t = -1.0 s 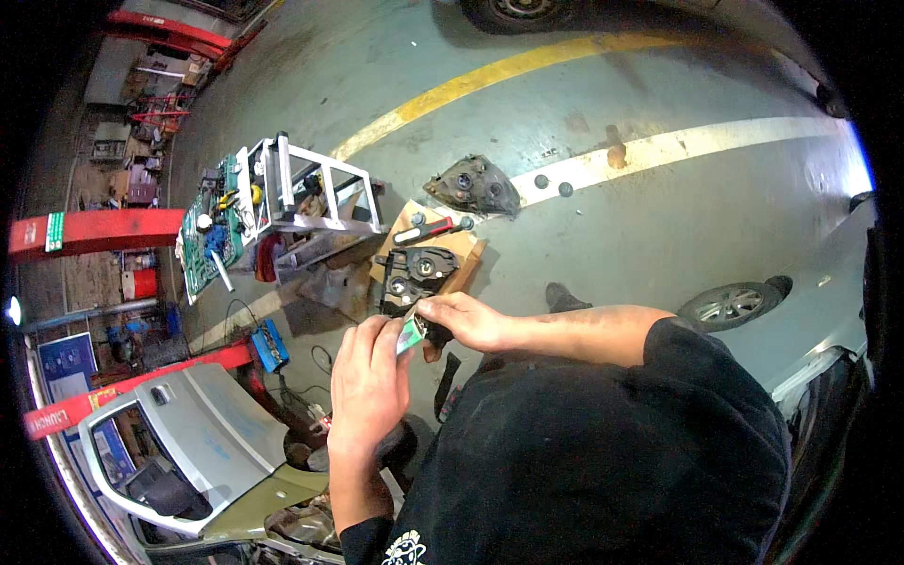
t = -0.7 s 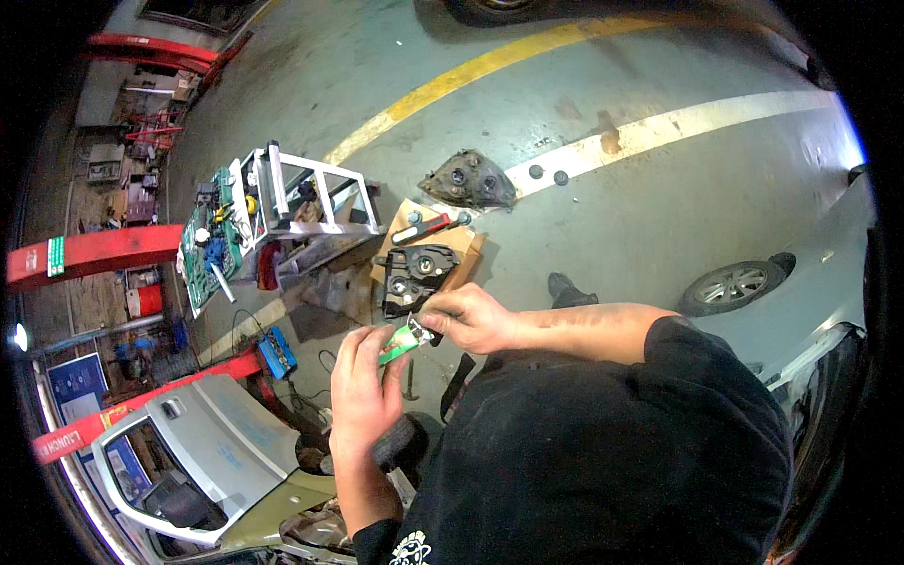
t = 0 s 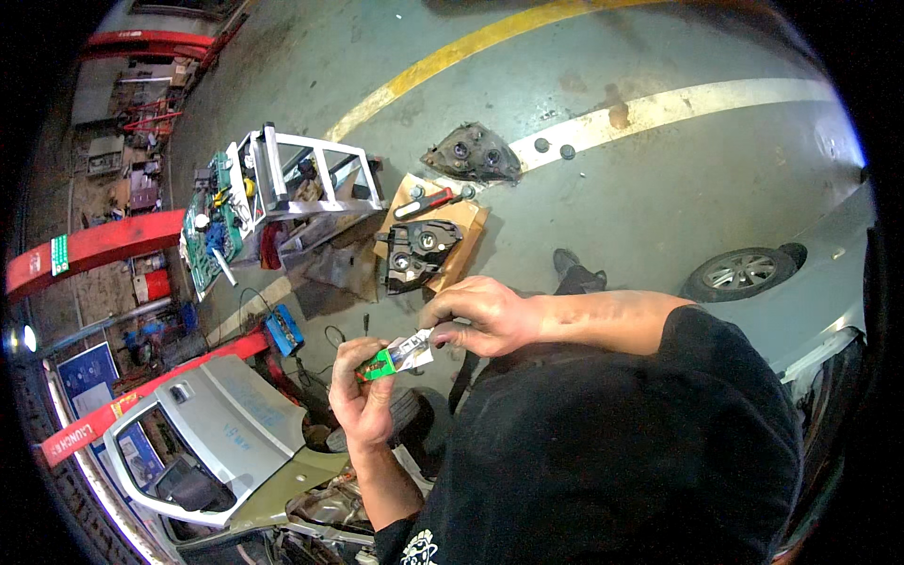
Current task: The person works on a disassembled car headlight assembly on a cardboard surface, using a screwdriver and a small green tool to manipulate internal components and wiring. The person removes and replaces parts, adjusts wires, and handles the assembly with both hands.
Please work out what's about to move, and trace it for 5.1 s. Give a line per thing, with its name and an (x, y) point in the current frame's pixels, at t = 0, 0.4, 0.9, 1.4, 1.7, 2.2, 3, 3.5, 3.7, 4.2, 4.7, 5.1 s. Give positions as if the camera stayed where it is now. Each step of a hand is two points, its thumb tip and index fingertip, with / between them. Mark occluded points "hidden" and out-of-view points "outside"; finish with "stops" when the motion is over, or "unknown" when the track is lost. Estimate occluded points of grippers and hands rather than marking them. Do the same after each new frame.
small green and white bulb box: (387, 362) (392, 356) (488, 259) (518, 188) (518, 188) hidden hidden hidden hidden hidden hidden hidden
blue-tipped halogen bulb: (414, 345) (419, 331) (481, 265) (453, 278) (438, 272) (418, 262) (406, 250) stops
left hand: (396, 373)/(376, 348) (395, 368)/(376, 337) (459, 269)/(446, 251) (445, 285)/(442, 270) (444, 277)/(442, 275) (420, 268)/(413, 265) (405, 269)/(399, 268) (401, 270)/(396, 270) (400, 270)/(396, 269) (391, 275)/(389, 269) (396, 273)/(392, 272) (396, 274)/(392, 276)
right hand: (437, 343)/(428, 325) (447, 328)/(438, 315) (494, 259)/(496, 262) (459, 274)/(462, 270) (436, 267)/(437, 263) (422, 256)/(417, 255) (403, 244)/(407, 246) stops

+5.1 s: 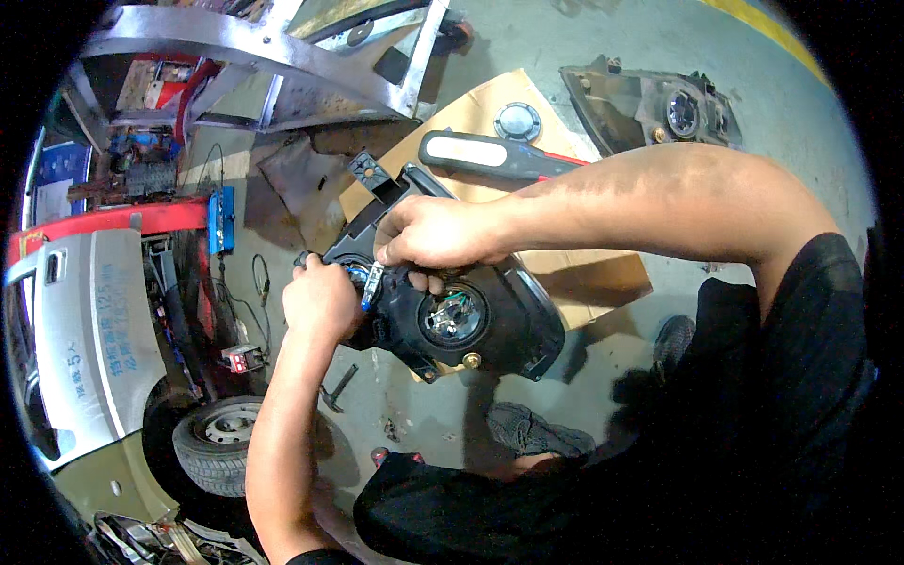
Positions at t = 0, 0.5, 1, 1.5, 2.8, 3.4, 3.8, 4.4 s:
blue-tipped halogen bulb: (373, 282) (385, 298) (358, 261) (366, 258) (381, 257) (381, 242) (379, 221) (372, 260)
black headlight assembly: (415, 291) (416, 294) (421, 285) (430, 277) (440, 277) (439, 264) (442, 262) (437, 271)
left hand: (340, 292)/(333, 289) (362, 297)/(350, 294) (405, 315)/(393, 317) (416, 313)/(400, 302) (424, 308)/(409, 301) (424, 307)/(409, 300) (426, 311)/(411, 301) (418, 313)/(403, 304)
right hand: (380, 259)/(384, 271) (392, 271)/(400, 284) (366, 260)/(363, 242) (386, 261)/(364, 255) (401, 257)/(393, 245) (379, 221)/(397, 230) (377, 203)/(390, 224) (372, 250)/(391, 235)

